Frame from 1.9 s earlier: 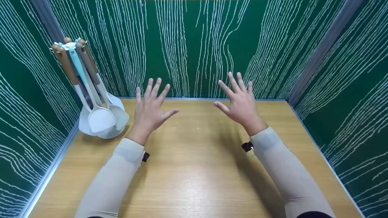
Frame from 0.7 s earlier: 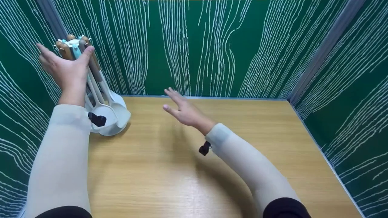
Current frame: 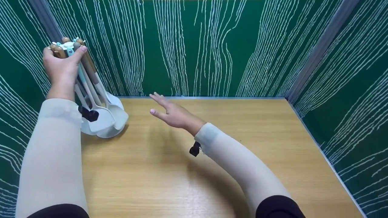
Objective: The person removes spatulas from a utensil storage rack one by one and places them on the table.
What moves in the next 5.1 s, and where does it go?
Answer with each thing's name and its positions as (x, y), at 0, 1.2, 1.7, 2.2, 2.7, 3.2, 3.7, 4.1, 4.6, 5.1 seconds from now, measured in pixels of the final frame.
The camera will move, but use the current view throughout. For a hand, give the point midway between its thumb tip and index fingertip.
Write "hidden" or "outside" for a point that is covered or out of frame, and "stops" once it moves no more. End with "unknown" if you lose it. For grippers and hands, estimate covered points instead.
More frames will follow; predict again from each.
white utensil rack with hanging spatulas: (91, 91) (116, 85) (150, 90) (179, 93) (188, 97) (190, 98) stops
grey-handled spatula: (101, 91) (124, 87) (158, 93) (182, 100) (190, 103) stops
white spatula with wooden handle: (104, 88) (128, 81) (163, 84) (190, 90) (199, 95) (201, 97) (201, 96) stops
left hand: (77, 45) (112, 38) (155, 41) (186, 47) (197, 51) (199, 54) (196, 51) (198, 49) (197, 52) (198, 52)
right hand: (157, 101) (165, 99) (183, 70) (202, 41) (202, 46) (205, 51) (205, 54) (206, 54) stops

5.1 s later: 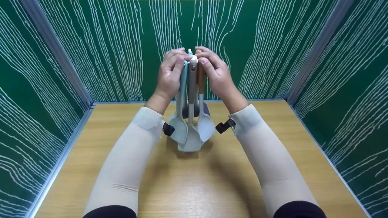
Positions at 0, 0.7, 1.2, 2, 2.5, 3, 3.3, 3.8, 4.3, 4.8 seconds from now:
grey-handled spatula: (191, 107) (190, 108) (190, 108) (188, 107) (189, 106) (189, 106) (189, 105) (189, 105) (191, 108) (194, 116)
right hand: (206, 57) (206, 56) (211, 80) (195, 106) (195, 106) (196, 106) (196, 106) (196, 106) (198, 109) (201, 117)

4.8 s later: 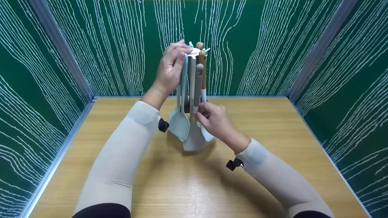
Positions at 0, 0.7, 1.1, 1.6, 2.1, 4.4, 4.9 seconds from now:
grey-handled spatula: (196, 110) (205, 117) (209, 117) (213, 113) (240, 92) hidden hidden
right hand: (202, 111) (212, 117) (215, 119) (219, 115) (245, 92) unknown

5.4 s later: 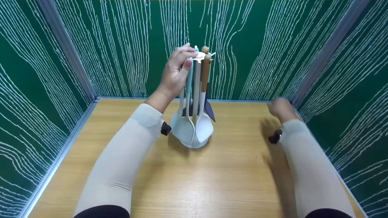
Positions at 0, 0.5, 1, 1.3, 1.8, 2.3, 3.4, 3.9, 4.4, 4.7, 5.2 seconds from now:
left hand: (204, 56) (203, 55) (205, 53) (204, 50) (203, 44) (209, 46) stops
right hand: (278, 103) (234, 45) (216, 46) (217, 47) (217, 47) (217, 47) (216, 76) (206, 86) (203, 90) stops

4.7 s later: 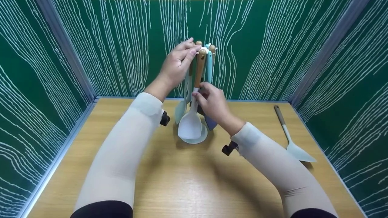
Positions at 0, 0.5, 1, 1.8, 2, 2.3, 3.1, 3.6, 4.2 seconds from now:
white spatula with wooden handle: (195, 94) (195, 94) (197, 96) (206, 92) (211, 89) (222, 84) (252, 75) (262, 81) (267, 98)
right hand: (202, 90) (202, 90) (204, 91) (213, 88) (218, 85) (230, 77) (258, 67) (269, 72) (276, 88)

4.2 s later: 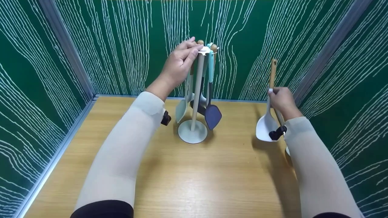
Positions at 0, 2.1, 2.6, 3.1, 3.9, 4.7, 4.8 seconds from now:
white spatula with wooden handle: (270, 98) (265, 129) (263, 129) (267, 138) (267, 138) hidden hidden
right hand: (276, 89) (274, 125) (271, 126) (265, 114) (234, 54) (217, 44) (217, 44)

